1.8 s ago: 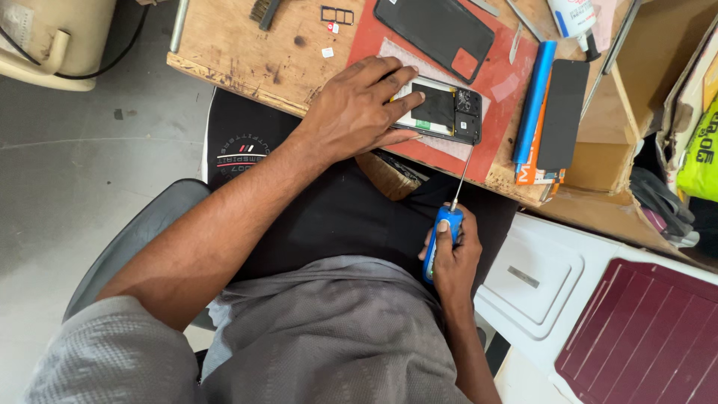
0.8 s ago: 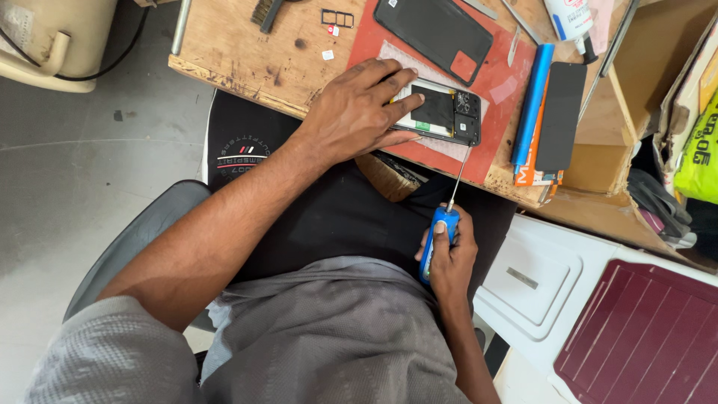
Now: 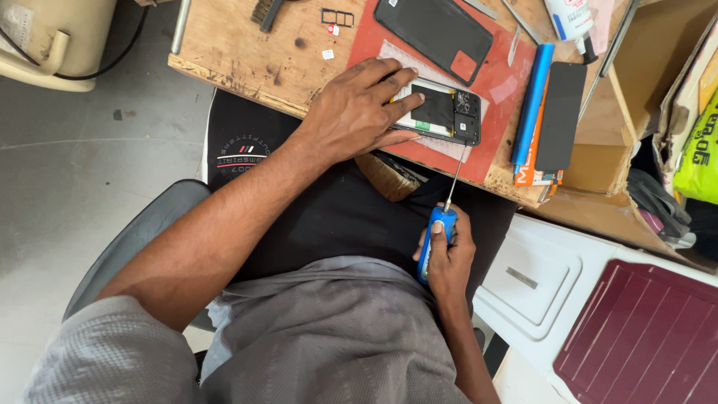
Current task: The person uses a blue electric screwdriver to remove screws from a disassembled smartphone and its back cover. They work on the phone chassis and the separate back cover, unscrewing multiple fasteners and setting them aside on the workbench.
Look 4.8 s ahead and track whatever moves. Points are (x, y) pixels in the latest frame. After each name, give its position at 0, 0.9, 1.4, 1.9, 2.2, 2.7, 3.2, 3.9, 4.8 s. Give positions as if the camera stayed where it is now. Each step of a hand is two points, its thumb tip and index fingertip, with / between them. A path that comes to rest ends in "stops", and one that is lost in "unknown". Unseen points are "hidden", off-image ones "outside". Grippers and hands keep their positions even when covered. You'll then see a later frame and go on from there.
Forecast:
blue electric screwdriver: (435, 238) (452, 237) (451, 239) (449, 248) (451, 249) (447, 248) (485, 166) (467, 155) (464, 159)
open smartphone chassis: (431, 109) (425, 107) (412, 114) (455, 117) (434, 102) (418, 119) (417, 113) (424, 129) (424, 129)
left hand: (410, 138)/(415, 97) (419, 136)/(432, 69) (422, 129)/(432, 79) (474, 131)/(452, 97) (445, 97)/(437, 93) (393, 122)/(348, 113) (392, 156)/(385, 92) (371, 142)/(394, 106) (372, 147)/(393, 113)
right hand: (437, 219)/(436, 207) (461, 224)/(455, 205) (460, 232)/(450, 210) (466, 242)/(445, 218) (472, 241)/(448, 218) (462, 240)/(439, 219) (472, 171)/(481, 127) (455, 162)/(459, 122) (452, 169)/(455, 127)

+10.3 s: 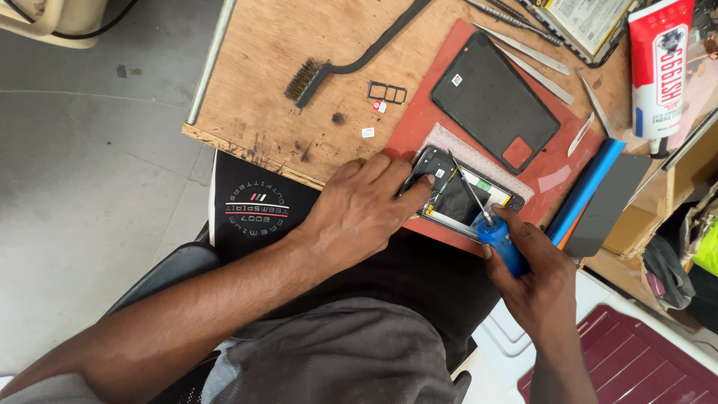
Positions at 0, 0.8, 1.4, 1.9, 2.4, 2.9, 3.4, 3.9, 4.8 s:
blue electric screwdriver: (501, 242) (497, 255) (493, 247) (513, 241) (521, 249) (518, 250) (516, 248) (514, 244) (568, 138)
left hand: (396, 206)/(424, 178) (395, 212)/(423, 180) (396, 208)/(424, 178) (398, 217)/(426, 181) (396, 212)/(423, 179) (395, 210)/(424, 179) (396, 210)/(424, 179) (396, 212)/(423, 179) (410, 220)/(432, 179)
right hand: (487, 248)/(500, 207) (482, 257)/(497, 217) (476, 249)/(492, 209) (495, 242)/(507, 199) (504, 250)/(516, 206) (502, 251)/(517, 209) (499, 252)/(516, 209) (498, 248)/(514, 205) (522, 157)/(571, 131)

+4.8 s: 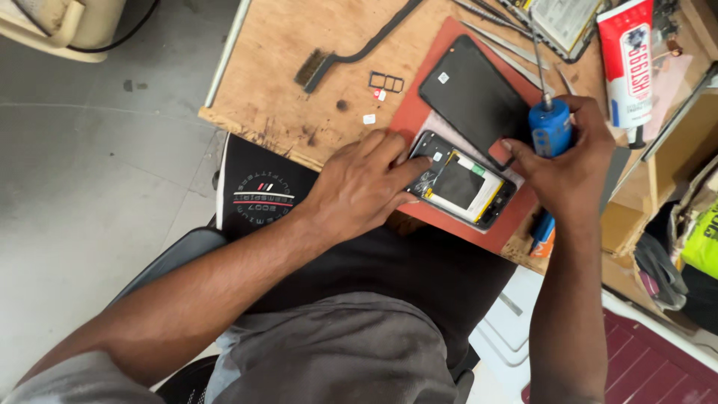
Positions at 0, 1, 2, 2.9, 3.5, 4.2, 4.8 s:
blue electric screwdriver: (551, 127) (547, 186) (462, 213) (432, 220) (420, 231) (416, 241) (414, 243)
black phone back cover: (477, 101) (503, 137) (405, 169) (395, 182) (392, 184) stops
left hand: (409, 205)/(428, 163) (460, 149)/(458, 106) (419, 165)/(443, 89) (410, 168)/(446, 113) (436, 203)/(450, 125) (442, 208)/(460, 137) (440, 212)/(457, 136)
right hand: (511, 147)/(553, 120) (502, 180)/(542, 163) (455, 212)/(485, 169) (418, 217)/(441, 177) (406, 232)/(428, 188) (402, 243)/(421, 200) (402, 247)/(419, 202)

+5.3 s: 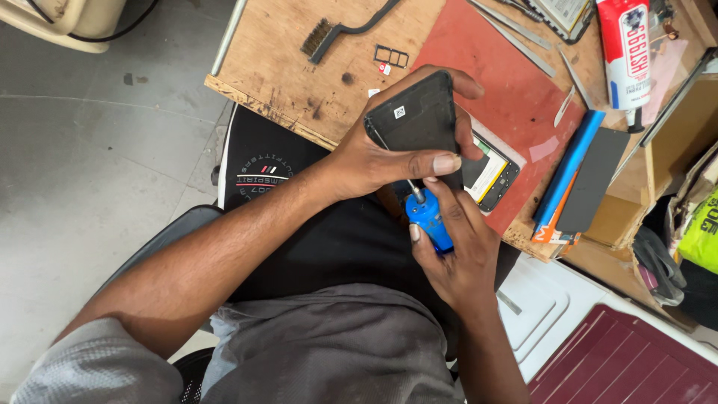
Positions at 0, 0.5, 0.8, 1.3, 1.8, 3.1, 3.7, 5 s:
blue electric screwdriver: (429, 220) (431, 223) (428, 220) (427, 223) (430, 233) (441, 225) (422, 233) (423, 242)
black phone back cover: (416, 135) (420, 134) (421, 137) (420, 136) (422, 138) (426, 141) (413, 148) (410, 152)
left hand: (458, 167)/(473, 99) (457, 160)/(465, 114) (462, 174)/(466, 124) (458, 166)/(462, 120) (458, 154)/(463, 120) (364, 57)/(459, 118) (362, 60)/(425, 128) (390, 78)/(421, 132)
right hand: (415, 224)/(431, 175) (416, 228)/(432, 181) (413, 224)/(436, 174) (413, 228)/(429, 180) (415, 234)/(434, 189) (427, 229)/(451, 182) (408, 236)/(425, 192) (407, 243)/(427, 202)

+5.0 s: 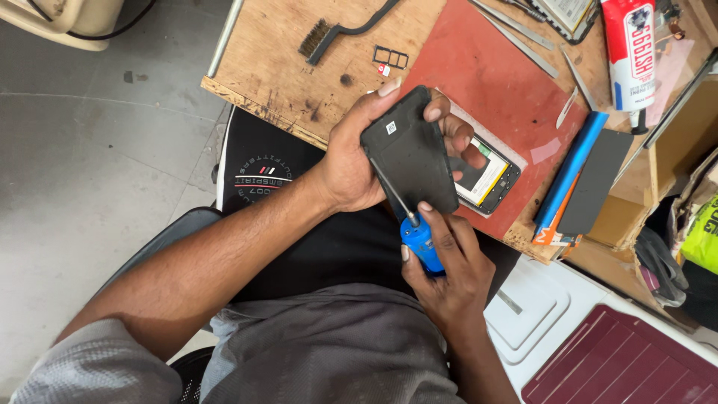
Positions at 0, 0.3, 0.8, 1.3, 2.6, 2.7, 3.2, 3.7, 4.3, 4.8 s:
blue electric screwdriver: (423, 244) (426, 245) (481, 258) (561, 244) (444, 295) (465, 309) (454, 295) (445, 285) (534, 237) (539, 243)
black phone back cover: (409, 154) (412, 155) (435, 171) (480, 144) (480, 144) (480, 144) (480, 144) (480, 144) (480, 144) (505, 201)
left hand: (388, 80)/(420, 134) (390, 82)/(418, 135) (421, 121)/(461, 106) (429, 117)/(446, 86) (475, 223)/(454, 206) (463, 259)/(447, 239) (471, 377)/(448, 346) (413, 258)/(410, 245) (436, 232)/(421, 221) (451, 213)/(456, 199)
right hand: (406, 244)/(426, 204) (411, 245)/(429, 205) (507, 249)/(478, 210) (554, 236)/(566, 206) (454, 260)/(432, 278) (460, 278)/(450, 296) (548, 347)/(539, 343) (456, 289)/(442, 264) (493, 226)/(533, 211) (491, 239)/(533, 210)

